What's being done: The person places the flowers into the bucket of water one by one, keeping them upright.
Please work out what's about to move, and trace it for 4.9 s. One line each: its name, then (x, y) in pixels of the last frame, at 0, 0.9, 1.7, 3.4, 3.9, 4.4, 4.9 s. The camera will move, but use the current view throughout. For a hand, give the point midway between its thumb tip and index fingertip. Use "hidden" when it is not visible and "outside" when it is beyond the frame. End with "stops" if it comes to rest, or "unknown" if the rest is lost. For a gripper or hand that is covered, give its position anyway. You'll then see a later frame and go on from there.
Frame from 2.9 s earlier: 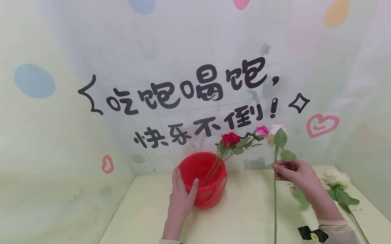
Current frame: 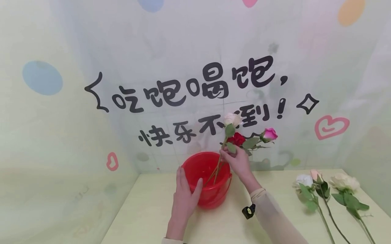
pale pink rose: (225, 144) (220, 149) stops
white rose: (317, 205) (317, 205) (317, 205) (317, 205) (314, 192) (311, 180) (308, 169)
right hand: (216, 151) (211, 158) (219, 162) unknown

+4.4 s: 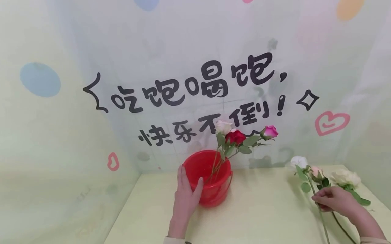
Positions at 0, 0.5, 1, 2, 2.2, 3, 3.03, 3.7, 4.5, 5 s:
white rose: (311, 178) (308, 167) (290, 145) (247, 124) (246, 124) (225, 144) (225, 145) (224, 152) (228, 153) (232, 158)

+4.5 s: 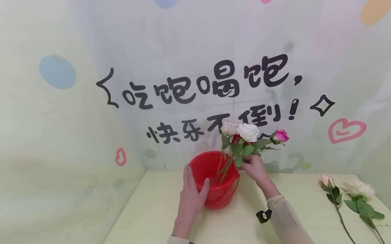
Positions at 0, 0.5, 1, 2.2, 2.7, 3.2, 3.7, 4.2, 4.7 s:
white rose: (236, 155) (239, 158) (249, 160) stops
peach rosebud: (336, 205) (336, 205) (336, 205) (336, 205) (329, 187) (324, 171) (319, 158) (292, 128) (275, 122)
right hand: (229, 160) (232, 159) (235, 167) unknown

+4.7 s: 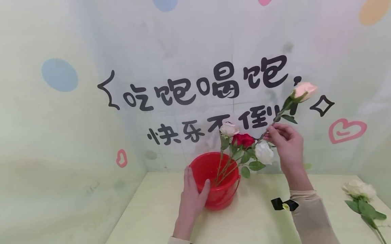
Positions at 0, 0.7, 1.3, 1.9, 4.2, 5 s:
peach rosebud: (274, 123) (236, 143) (231, 152) (230, 157) (237, 164) (237, 164)
right hand: (262, 129) (229, 149) (225, 160) (223, 163) unknown

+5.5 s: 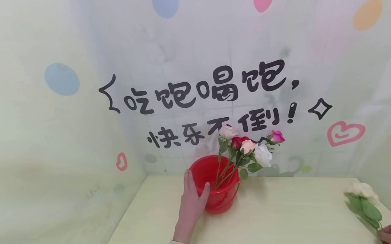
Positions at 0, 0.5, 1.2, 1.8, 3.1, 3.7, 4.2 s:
cream rose: (352, 194) (346, 187) (299, 138) (261, 132) (230, 155) (231, 157) (231, 159)

